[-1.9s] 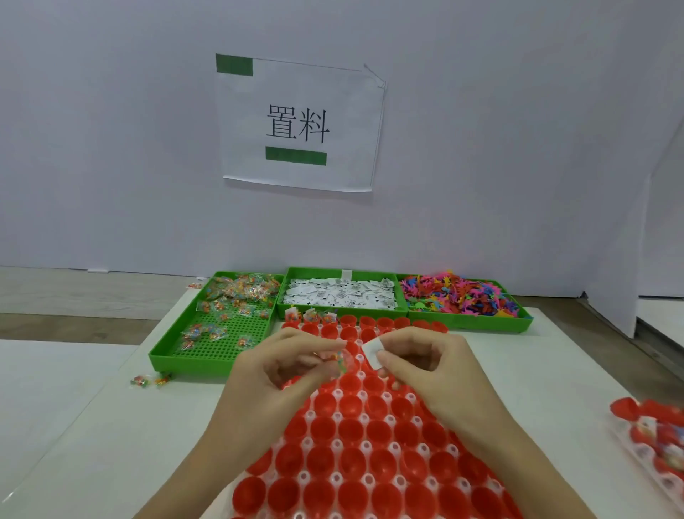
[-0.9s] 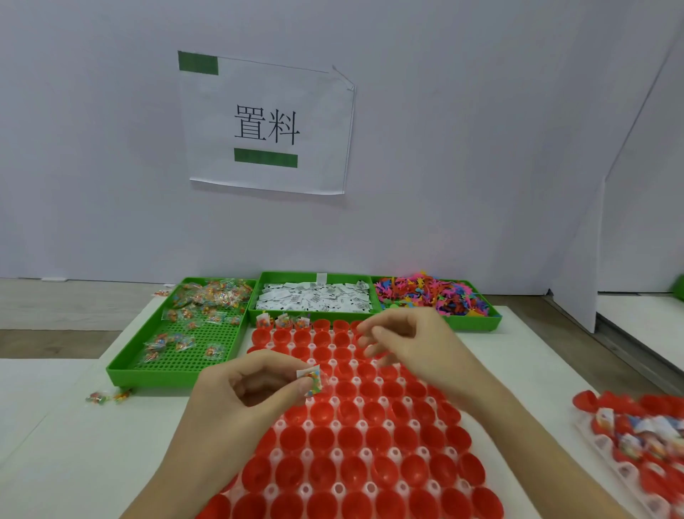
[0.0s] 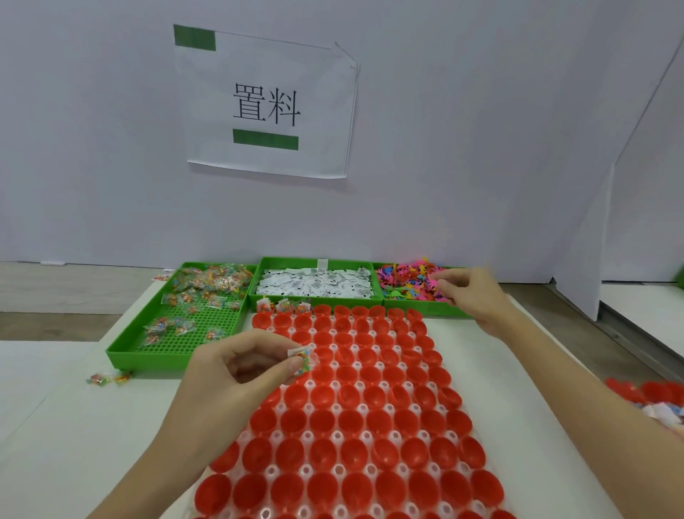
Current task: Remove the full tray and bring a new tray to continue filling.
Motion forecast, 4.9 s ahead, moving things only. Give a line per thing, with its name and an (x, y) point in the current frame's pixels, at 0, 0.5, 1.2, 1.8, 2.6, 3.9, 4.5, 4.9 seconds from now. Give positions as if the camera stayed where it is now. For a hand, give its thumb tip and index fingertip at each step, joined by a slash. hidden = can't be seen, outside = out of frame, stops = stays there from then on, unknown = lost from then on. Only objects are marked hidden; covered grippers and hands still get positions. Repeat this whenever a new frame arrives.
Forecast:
clear packet of colorful bits: (305, 363) (317, 375) (317, 384) (322, 364) (320, 304) (323, 311) hidden hidden
small white paper slip: (299, 353) (315, 367) (316, 374) (324, 351) (320, 298) hidden (325, 310) hidden
pink plastic toy: (433, 279) (329, 358) (327, 350) (325, 345) (324, 290) hidden hidden hidden
left hand: (303, 367)/(302, 352) (317, 377)/(314, 363) (321, 385)/(314, 368) (324, 361)/(321, 349) (331, 316)/(320, 329) stops
right hand: (439, 284)/(431, 280) (334, 364)/(329, 359) (324, 384)/(316, 370) (329, 362)/(322, 355) (321, 299)/(323, 298) (327, 306)/(323, 305) (326, 305)/(322, 302) (324, 305)/(318, 310)

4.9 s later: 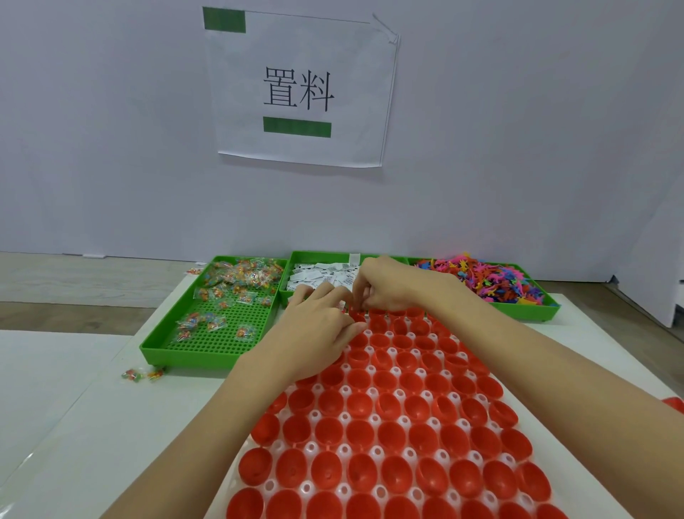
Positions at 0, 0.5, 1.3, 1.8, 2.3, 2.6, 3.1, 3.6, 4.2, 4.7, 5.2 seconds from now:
clear packet of colorful bits: (244, 333) (244, 333) (244, 333) (256, 335) (272, 337) (284, 339) (287, 348) (287, 348) (288, 347) (282, 344) (344, 390)
small white paper slip: hidden hidden hidden hidden hidden hidden hidden hidden hidden (396, 280) (355, 400)
left hand: (365, 321)/(350, 329) (363, 324)/(354, 329) (255, 293)/(263, 283) (242, 337)/(247, 338) (245, 305)/(248, 308) (278, 338)/(281, 339) (284, 346)/(292, 339) (285, 349)/(292, 342) (284, 350)/(293, 342) (282, 346)/(287, 335) (334, 383)/(338, 378)
right hand: (358, 304)/(352, 309) (357, 310)/(358, 303) (420, 278)/(403, 287) (447, 317)/(428, 332) (454, 316)/(434, 331) (444, 323)/(425, 336) (392, 278)/(379, 278) (381, 294)/(385, 291) (388, 279)/(386, 279) (397, 276)/(392, 272) (355, 387)/(354, 382)

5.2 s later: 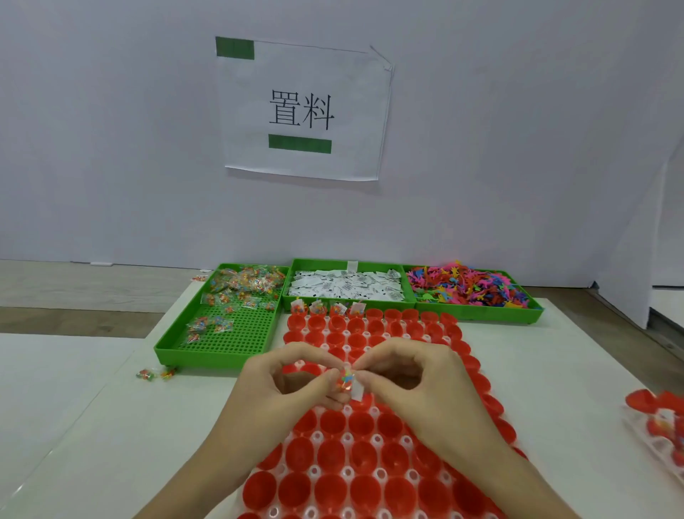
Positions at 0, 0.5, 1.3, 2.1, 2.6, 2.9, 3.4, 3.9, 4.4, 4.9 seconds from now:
clear packet of colorful bits: (346, 381) (345, 383) (320, 365) (325, 359) (349, 379) (356, 384) (356, 383) (365, 382) (378, 304) (372, 306)
small white paper slip: (357, 390) (349, 374) (326, 361) (327, 347) (349, 371) (355, 376) (355, 375) (370, 371) (382, 297) (375, 297)
orange plastic toy: hidden hidden hidden (432, 281) (375, 354) (357, 366) (367, 336) (375, 312) (382, 291) hidden
left hand: (337, 375)/(341, 370) (340, 383)/(337, 376) (308, 356)/(323, 354) (324, 365)/(327, 346) (351, 384)/(347, 371) (355, 387)/(351, 372) (355, 389)/(352, 374) (360, 384)/(363, 362) (388, 302)/(374, 305) (373, 298)/(373, 279)
right hand: (356, 378)/(356, 373) (376, 356)/(361, 351) (455, 301)/(466, 300) (440, 282)/(429, 272) (388, 358)/(376, 343) (368, 381)/(366, 372) (368, 378)/(363, 379) (371, 381)/(378, 376) (383, 305)/(381, 298) (375, 305)/(378, 298)

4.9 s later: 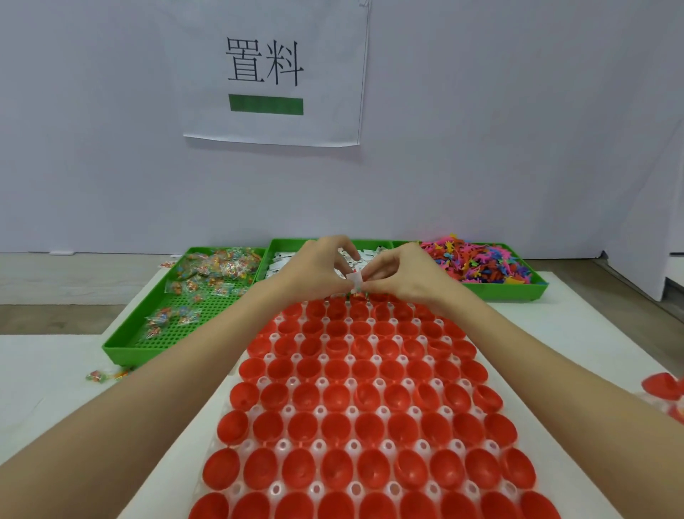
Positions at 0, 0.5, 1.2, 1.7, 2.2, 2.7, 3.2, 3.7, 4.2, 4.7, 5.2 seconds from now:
small white paper slip: (355, 279) (359, 289) hidden hidden (357, 294) stops
left hand: (356, 280)/(356, 258) (357, 287)/(360, 282) (349, 287)/(356, 282) (363, 289)/(363, 280) (354, 268)/(360, 267) (226, 310)/(227, 299) (192, 326)/(189, 332) (158, 326)/(159, 333) (161, 335)/(169, 322) (179, 326)/(191, 310) (197, 330)/(199, 320)
right hand: (358, 288)/(361, 280) (356, 294)/(366, 293) (360, 296)/(367, 296) (366, 286)/(367, 280) (393, 269)/(392, 276) (451, 299)/(430, 305) (462, 319)/(441, 325) (464, 319)/(443, 325) (458, 323)/(437, 330) (447, 315)/(425, 322) (387, 260)/(378, 266)

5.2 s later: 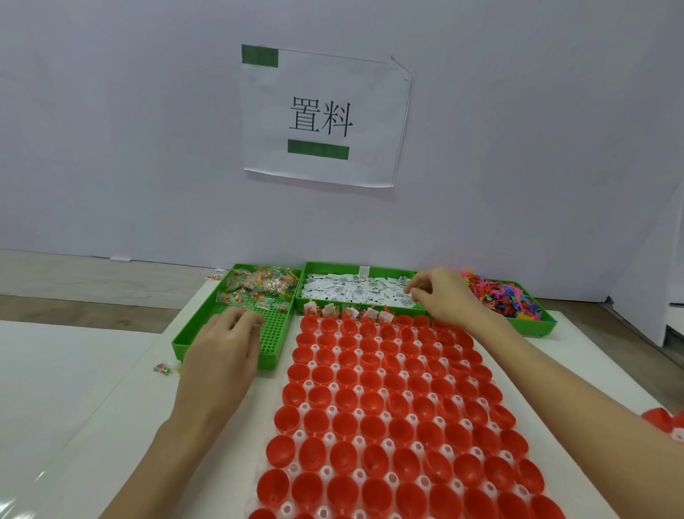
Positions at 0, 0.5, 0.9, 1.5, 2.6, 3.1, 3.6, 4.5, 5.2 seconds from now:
clear packet of colorful bits: hidden hidden hidden hidden hidden (293, 314) (386, 362) (364, 370) (367, 374)
small white paper slip: hidden hidden hidden hidden (440, 313) (423, 341) (391, 358) (357, 360) (362, 365)
left hand: (253, 335)/(256, 327) (245, 329)/(245, 333) (245, 335)/(242, 359) (270, 336)/(259, 361) (272, 342)/(275, 351) (293, 326)/(289, 308) (384, 362)/(381, 349) (364, 370)/(360, 361) (369, 373)/(365, 364)
right hand: (415, 289)/(406, 293) (416, 294)/(408, 294) (399, 300)/(402, 300) (412, 299)/(413, 305) (447, 308)/(440, 304) (431, 337)/(423, 332) (396, 351)/(388, 349) (439, 305)/(435, 301) (452, 295)/(451, 297)

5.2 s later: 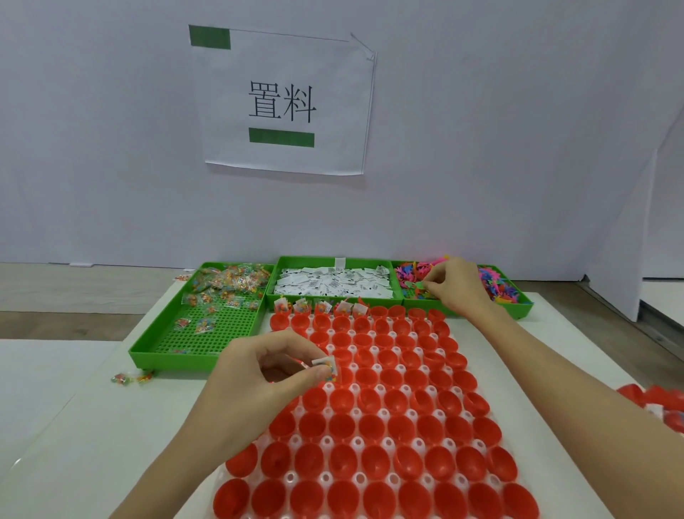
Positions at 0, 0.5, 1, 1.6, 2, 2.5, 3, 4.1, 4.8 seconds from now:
clear packet of colorful bits: (329, 371) (365, 307) (381, 279) (381, 288) (384, 296) (377, 304) (375, 310) (381, 306) (375, 308)
small white paper slip: (324, 363) (361, 298) (379, 273) (380, 280) (384, 291) hidden hidden hidden hidden
green plastic toy: (420, 286) (377, 283) (384, 263) (384, 276) (387, 287) hidden hidden (385, 304) hidden
left hand: (331, 371)/(327, 362) (369, 305)/(362, 299) (384, 278)/(378, 273) (383, 289)/(373, 281) (386, 293)/(381, 290) (382, 306)/(377, 296) (388, 316)/(381, 300) (382, 303)/(384, 298) (324, 281)/(351, 289)
right hand: (427, 283)/(426, 285) (388, 284)/(381, 283) (394, 269)/(388, 269) (389, 283)/(383, 279) (390, 291)/(390, 290) (383, 304)/(382, 302) (376, 308)/(382, 305) (382, 294)/(381, 297) (372, 298)/(373, 302)

